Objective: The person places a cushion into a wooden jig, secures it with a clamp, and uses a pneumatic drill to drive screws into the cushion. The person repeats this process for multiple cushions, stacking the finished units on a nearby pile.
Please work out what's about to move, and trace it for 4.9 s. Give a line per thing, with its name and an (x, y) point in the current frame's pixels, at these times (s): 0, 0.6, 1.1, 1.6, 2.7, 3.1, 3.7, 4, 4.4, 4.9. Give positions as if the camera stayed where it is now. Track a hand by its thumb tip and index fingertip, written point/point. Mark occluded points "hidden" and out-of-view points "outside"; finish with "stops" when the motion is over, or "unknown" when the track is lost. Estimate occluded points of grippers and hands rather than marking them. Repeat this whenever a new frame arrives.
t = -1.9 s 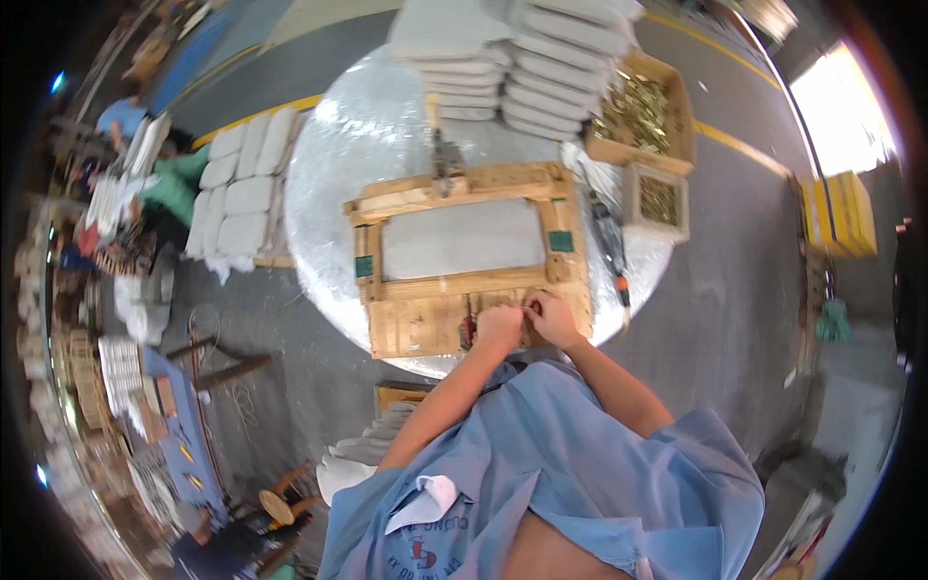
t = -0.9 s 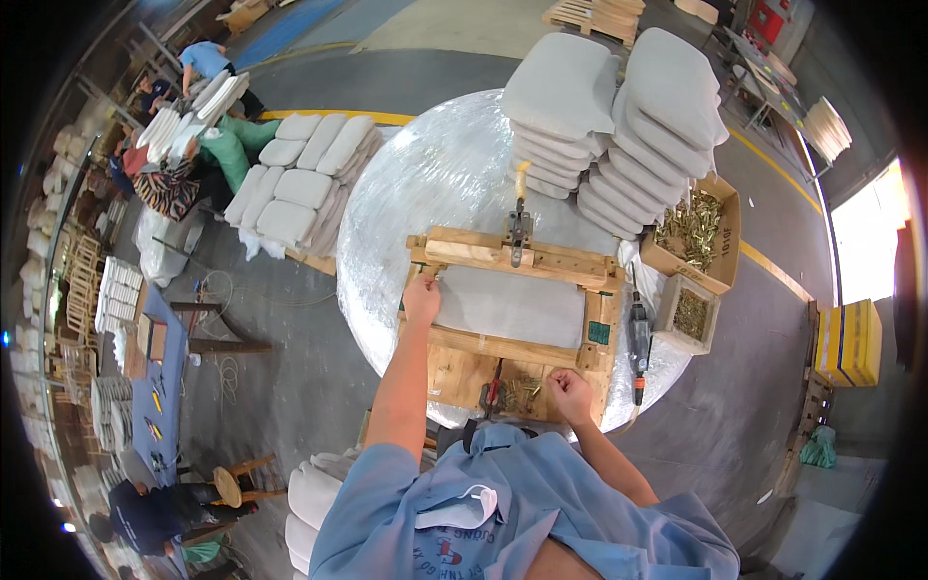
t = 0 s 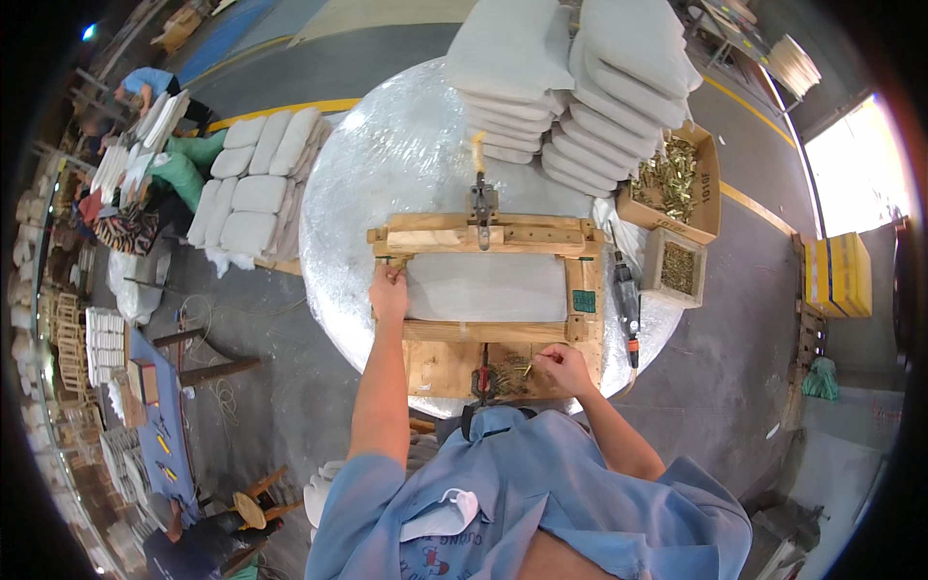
grey pneumatic drill with orange collar: (626, 302) (626, 302) (626, 302) (626, 302) (626, 302) (626, 302) (626, 302) (627, 283) (615, 304) (547, 392)
small brass bracket: (529, 367) (560, 265) (558, 271) (559, 266) (565, 269) (563, 272) hidden hidden hidden hidden
left hand: (401, 273)/(396, 273) (402, 273)/(398, 269) (400, 275)/(396, 268) (400, 289)/(396, 269) (402, 283)/(399, 273) (391, 294)/(396, 284) (448, 400)/(441, 381) (444, 388)/(440, 378) (443, 380)/(439, 377) (545, 364)/(546, 367)
right hand: (538, 358)/(540, 359) (565, 274)/(564, 281) (550, 281)/(564, 279) (558, 274)/(564, 277) (565, 282)/(564, 277) (559, 289)/(563, 281) (611, 342)/(630, 328) (614, 300)/(638, 282) (601, 320)/(622, 309) (549, 408)/(560, 381)

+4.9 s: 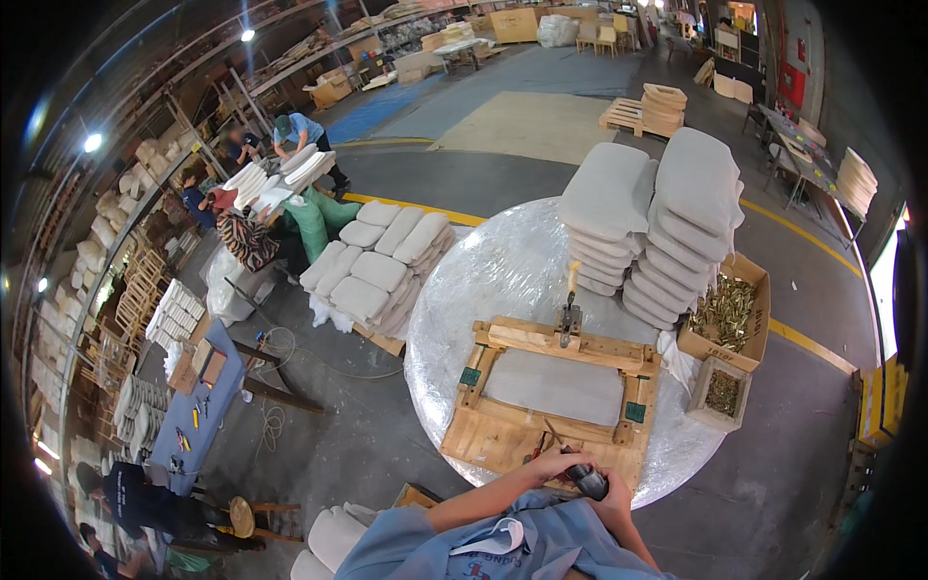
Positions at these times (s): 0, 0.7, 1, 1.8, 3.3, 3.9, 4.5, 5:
grey pneumatic drill with orange collar: (586, 478) (616, 454) (651, 448) (745, 436) (658, 457) (642, 461) (565, 442) (571, 449)
left hand: (590, 456)/(590, 463) (564, 426)/(585, 437) (529, 454)/(532, 456) (496, 476)/(498, 480) (556, 409)/(554, 431) (483, 426)/(503, 420) (474, 482)/(481, 497) (474, 478)/(483, 481)
right hand: (583, 498)/(599, 476) (587, 454)/(616, 419) (651, 446)/(657, 435) (737, 418)/(752, 422) (639, 455)/(656, 439) (625, 462)/(644, 444) (540, 446)/(555, 427) (548, 452)/(565, 431)

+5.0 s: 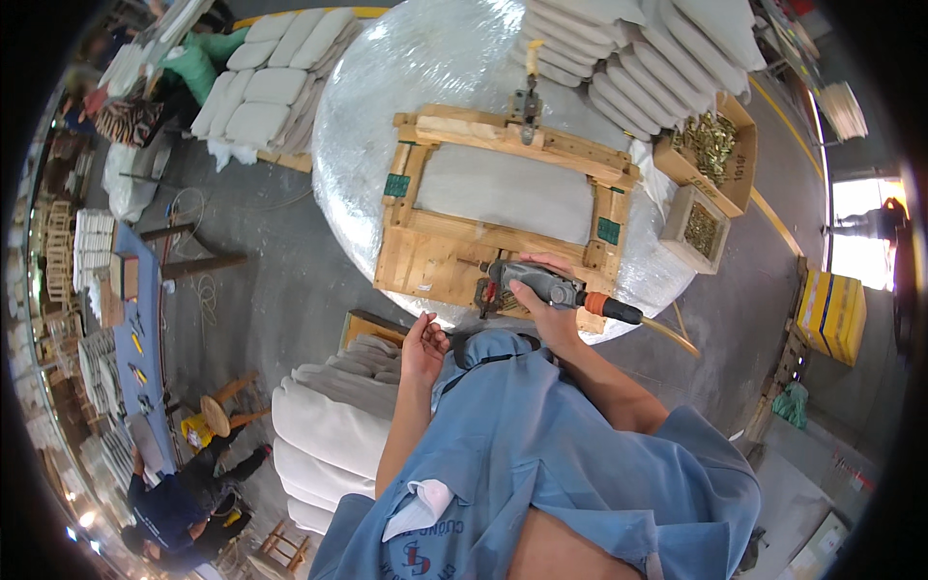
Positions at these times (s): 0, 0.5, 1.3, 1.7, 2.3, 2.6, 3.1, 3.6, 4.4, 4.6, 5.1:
grey pneumatic drill with orange collar: (548, 287) (600, 318) (609, 317) (636, 296) (679, 246) (674, 243) (669, 237) (669, 235) (660, 172) (653, 175) (643, 198)
left hand: (421, 314)/(432, 316) (464, 265)/(475, 274) (472, 276)/(472, 280) (477, 247)/(483, 257) (573, 225)/(584, 201) (575, 226)/(583, 204) (577, 225)/(584, 203) (577, 225)/(586, 204) (574, 222)/(584, 202) (573, 221)/(583, 201) (550, 209)/(553, 196)
right hand: (513, 286)/(533, 257) (567, 312)/(592, 287) (580, 308)/(600, 284) (621, 284)/(634, 266) (653, 221)/(675, 215) (647, 220)/(671, 213) (642, 216)/(666, 207) (639, 212)/(663, 205) (632, 171)/(647, 158) (622, 175)/(638, 161) (623, 192)/(641, 182)

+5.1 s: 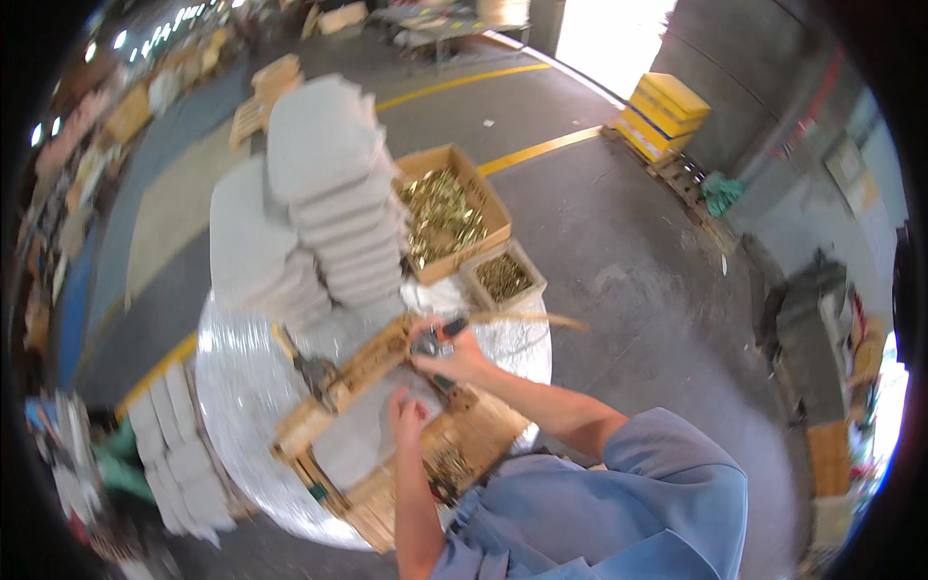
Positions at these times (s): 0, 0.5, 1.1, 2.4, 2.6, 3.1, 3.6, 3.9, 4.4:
grey pneumatic drill with orange collar: (432, 345) (503, 410) (523, 413) (529, 405) (527, 404) (486, 345) (468, 333) stops
left hand: (410, 401)/(404, 389) (399, 439)/(405, 425) (412, 456)/(417, 454) (421, 460)/(427, 457) (426, 462)/(432, 459) (349, 441)/(361, 444) stops
right hand: (417, 361)/(419, 338) (472, 429)/(476, 401) (490, 434)/(493, 405) (506, 420)/(504, 388) (508, 417)/(504, 385) (457, 360)/(462, 330) (443, 349)/(448, 321) stops

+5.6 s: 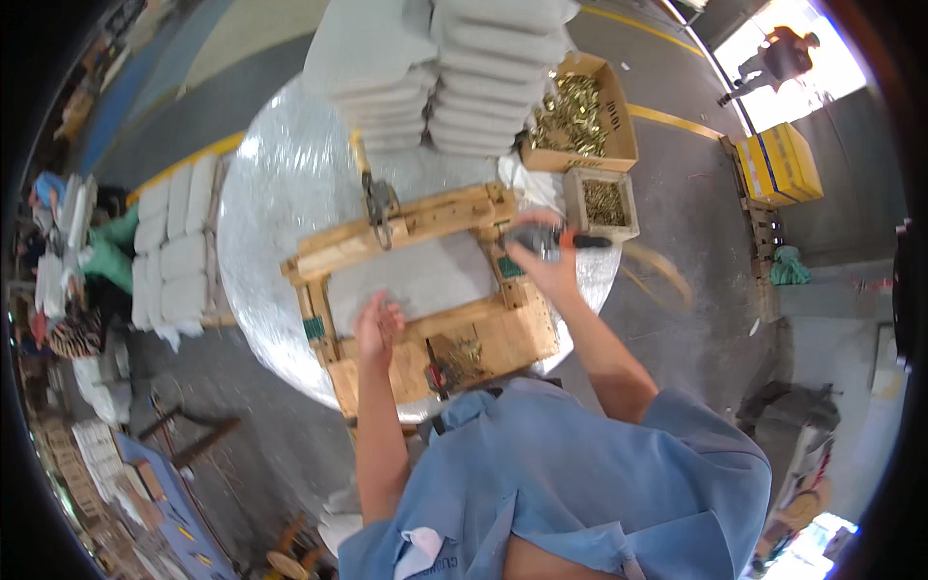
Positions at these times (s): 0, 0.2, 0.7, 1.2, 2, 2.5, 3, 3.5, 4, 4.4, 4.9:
grey pneumatic drill with orange collar: (542, 238) (561, 318) (588, 361) (578, 359) (576, 372) (564, 373) (552, 375) (544, 365) (543, 342) (546, 346) (539, 346)
left hand: (372, 294)/(387, 294) (400, 320)/(421, 312) (453, 323)/(471, 314) (442, 340)/(451, 339) (432, 355)/(436, 351) (417, 355)/(423, 352) (410, 352)/(416, 351) (410, 349)/(415, 346) (407, 343)/(410, 341) (407, 345)/(409, 341) (396, 352)/(398, 349)
right hand: (508, 239)/(520, 214) (523, 318)/(544, 293) (555, 367)/(576, 338) (542, 366)/(563, 334) (545, 380)/(564, 347) (534, 383)/(553, 349) (522, 383)/(542, 351) (523, 373)/(539, 335) (526, 349)/(538, 309) (530, 348)/(542, 313) (523, 351)/(533, 318)

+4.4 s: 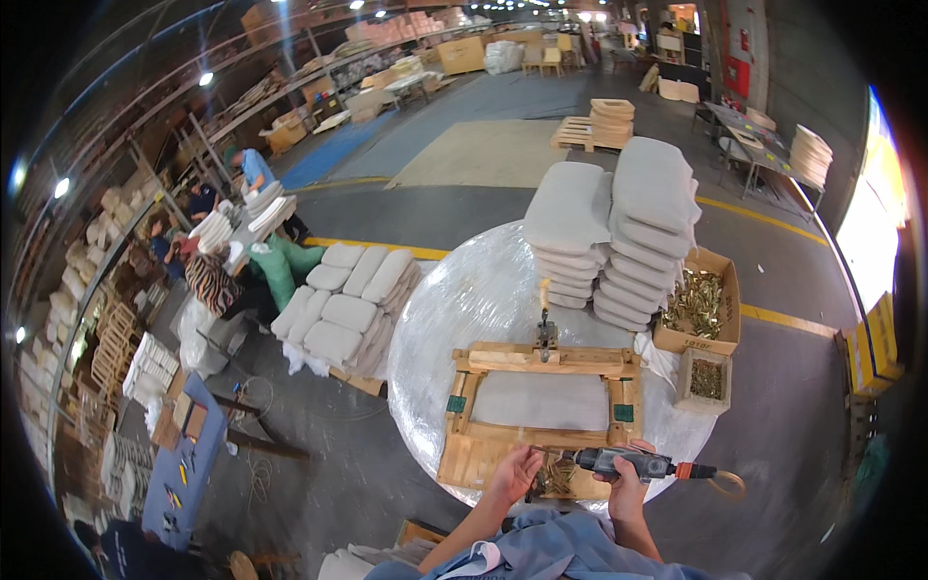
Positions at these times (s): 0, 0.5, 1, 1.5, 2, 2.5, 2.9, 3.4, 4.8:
grey pneumatic drill with orange collar: (631, 464) (625, 466) (636, 465) (635, 461) (599, 403) (517, 365) (510, 365) (503, 364) (570, 436)
left hand: (521, 448)/(524, 445) (509, 451)/(511, 449) (519, 448)/(522, 445) (471, 402)/(465, 407) (479, 400)/(481, 386) (487, 406)/(486, 388) (489, 405)/(486, 388) (490, 405)/(487, 388) (446, 480)/(467, 469)
right hand: (619, 460)/(636, 439) (612, 464)/(628, 444) (626, 461)/(637, 447) (629, 455)/(644, 441) (580, 405)/(599, 381) (499, 372)/(507, 351) (493, 370)/(501, 349) (486, 371)/(491, 350) (555, 439)/(563, 413)

